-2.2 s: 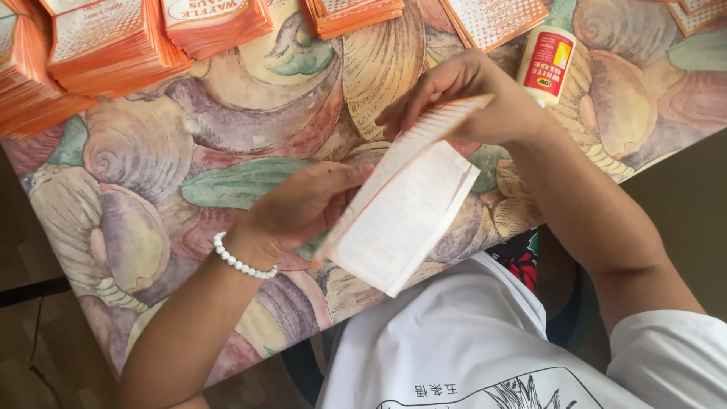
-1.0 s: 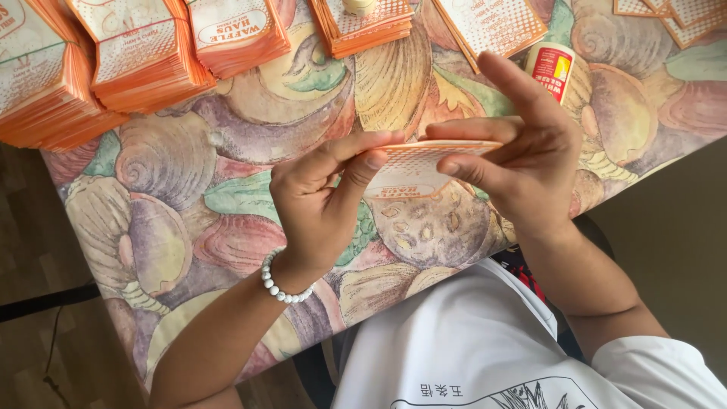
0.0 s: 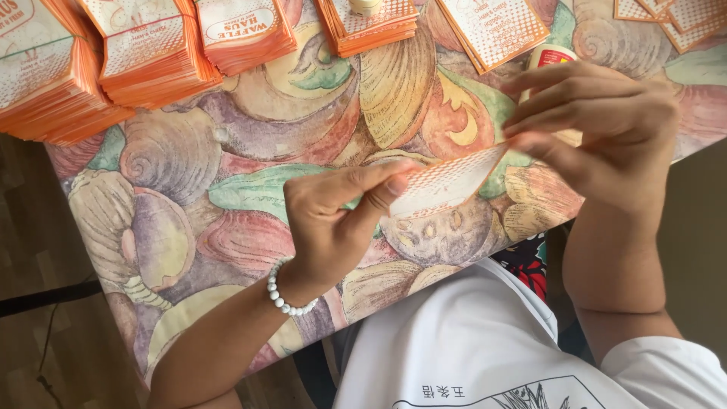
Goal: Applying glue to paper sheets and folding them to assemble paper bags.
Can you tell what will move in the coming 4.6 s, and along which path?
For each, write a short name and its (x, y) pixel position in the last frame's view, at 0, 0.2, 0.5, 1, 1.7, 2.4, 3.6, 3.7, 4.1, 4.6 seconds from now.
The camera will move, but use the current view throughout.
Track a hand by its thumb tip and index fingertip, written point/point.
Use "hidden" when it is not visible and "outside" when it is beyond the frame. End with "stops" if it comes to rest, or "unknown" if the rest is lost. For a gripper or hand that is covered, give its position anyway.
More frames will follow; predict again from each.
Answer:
orange and white Waffle Haus paper bag: (445, 182) (432, 161) (443, 179) (451, 175) (460, 170) (445, 173) (440, 180) (437, 189) (448, 208) (459, 196)
left hand: (401, 180)/(406, 165) (360, 148)/(357, 127) (366, 153)/(379, 108) (397, 159)/(384, 124) (393, 160)/(390, 150) (392, 197)/(389, 152) (401, 240)/(402, 189) (410, 250)/(414, 199) (417, 268)/(421, 219) (419, 268)/(433, 227)
right hand: (511, 139)/(510, 136) (476, 221)/(496, 94) (481, 187)/(487, 114) (499, 156)/(533, 90) (525, 141)/(564, 81) (464, 112)/(458, 112) (462, 126)/(444, 122) (455, 142)/(431, 135) (462, 176)/(443, 138) (549, 176)/(564, 131)

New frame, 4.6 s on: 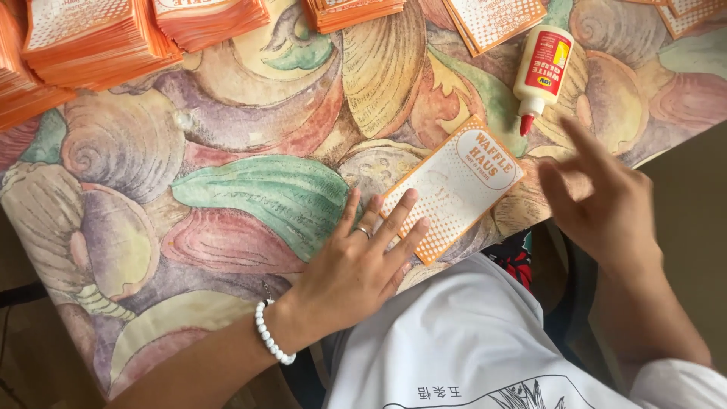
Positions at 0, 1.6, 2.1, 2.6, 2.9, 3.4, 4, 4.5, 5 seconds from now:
orange and white Waffle Haus paper bag: (452, 190) (667, 81) (690, 6) (690, 6) (690, 6) (690, 6) (690, 6) (690, 6) hidden
orange and white Waffle Haus paper bag: (495, 16) (495, 16) (495, 16) (452, 61) (419, 95) (416, 117) (413, 121) stops
white glue bottle with red nozzle: (544, 66) (544, 66) (544, 66) (544, 66) (544, 66) (538, 62) (523, 119) (510, 171) (459, 204)
left hand: (410, 268)/(426, 224) (441, 310)/(464, 297) (411, 243)/(410, 205) (388, 216)/(386, 181) (383, 192)/(395, 144) (385, 206)/(395, 159) (407, 167)/(420, 126) (403, 189)/(444, 130) (405, 207)/(436, 142)
right hand: (546, 169)/(564, 121) (709, 63)/outside (519, 10)/outside unknown

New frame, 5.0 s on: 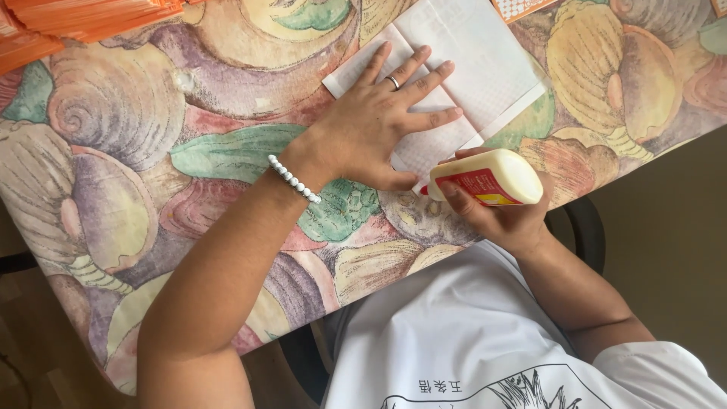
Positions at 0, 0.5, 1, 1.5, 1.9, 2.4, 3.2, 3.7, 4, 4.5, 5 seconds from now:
orange and white Waffle Haus paper bag: (437, 89) (437, 88) (438, 88) (438, 88) (437, 86) (439, 89) (441, 82) (422, 93) (424, 94) (426, 81) (422, 81)
white glue bottle with red nozzle: (483, 182) (529, 161) (557, 143) (548, 141) (569, 131) (560, 134) (640, 95) (589, 139) (528, 167) (500, 169) (498, 166)
left hand: (422, 183)/(460, 114) (417, 182)/(461, 114) (417, 180)/(463, 113) (417, 181)/(464, 114) (416, 180)/(464, 113) (416, 178)/(464, 112) (420, 150)/(439, 118) (456, 148)/(462, 106) (434, 182)/(458, 129) (425, 170)/(452, 129) (425, 176)/(448, 129)
right hand: (447, 188)/(463, 165) (492, 155)/(513, 139) (521, 132)/(581, 101) (514, 134)/(576, 103) (535, 121)/(610, 84) (524, 125)/(563, 108) (618, 82)/(619, 89) (549, 132)/(582, 112) (487, 168)/(511, 145) (460, 172)/(481, 148) (461, 165)/(484, 143)

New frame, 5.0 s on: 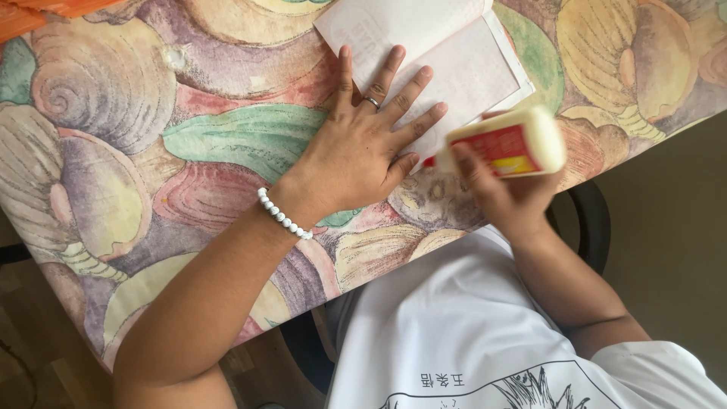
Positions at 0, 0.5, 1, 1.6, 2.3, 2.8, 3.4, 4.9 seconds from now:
orange and white Waffle Haus paper bag: (424, 57) (420, 57) (418, 63) (422, 61) (420, 62) (425, 59) (430, 62) (477, 46)
white glue bottle with red nozzle: (503, 147) (513, 133) (589, 89) (558, 112) (627, 73) (648, 59) (639, 7) outside
left hand: (426, 158)/(451, 108) (425, 157)/(450, 107) (420, 160)/(448, 107) (421, 159)/(451, 107) (420, 157)/(449, 106) (420, 160)/(447, 108) (414, 162)/(452, 131) (291, 20)/(351, 53)
right hand: (464, 146)/(489, 122) (475, 130)/(499, 113) (542, 81)/(583, 70) (520, 101)/(547, 84) (587, 55)/(606, 56) (607, 42)/(623, 55) outside (534, 85)/(541, 25)

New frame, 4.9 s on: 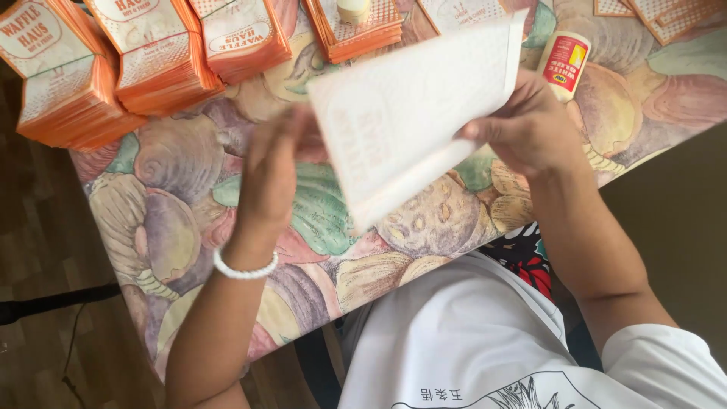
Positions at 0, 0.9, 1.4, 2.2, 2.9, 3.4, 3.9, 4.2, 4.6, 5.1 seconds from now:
orange and white Waffle Haus paper bag: (418, 114) (455, 164) (441, 173) (435, 197) (427, 179) (437, 176) (434, 175) (443, 171) stops
left hand: (282, 113)/(326, 126) (396, 176)/(390, 205) (395, 188)/(403, 174) (390, 175)/(394, 168) (378, 169)/(380, 157) (374, 162)/(374, 120) (378, 152)/(376, 138) (380, 151)/(380, 147) stops
right hand: (464, 135)/(458, 97) (594, 194)/(498, 51) (468, 155)/(530, 70) (465, 168)/(494, 112) (489, 167)/(496, 138) (470, 193)/(477, 112) (483, 165)/(522, 90) (499, 147)/(559, 75) (505, 143)/(565, 69) (504, 142)/(564, 67)

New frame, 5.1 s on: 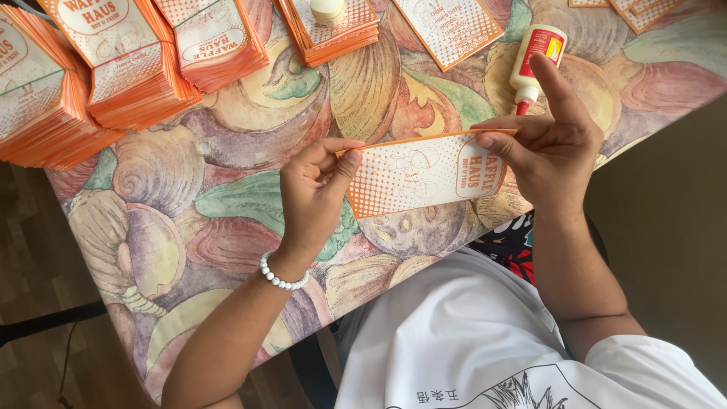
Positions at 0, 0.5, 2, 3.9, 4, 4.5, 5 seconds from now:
orange and white Waffle Haus paper bag: (427, 173) (422, 163) (419, 166) (416, 177) (419, 179) (417, 107) outside
left hand: (358, 152)/(363, 150) (359, 161)/(357, 131) (375, 201)/(381, 164) (384, 202)/(375, 160) (386, 200)/(378, 164) (412, 160)/(406, 140) (378, 141)/(372, 124)
right hand: (483, 138)/(537, 60) (445, 111)/(446, 78) (437, 126)/(436, 130) (722, 107)/outside (722, 107)/outside (460, 116)/(500, 43) outside

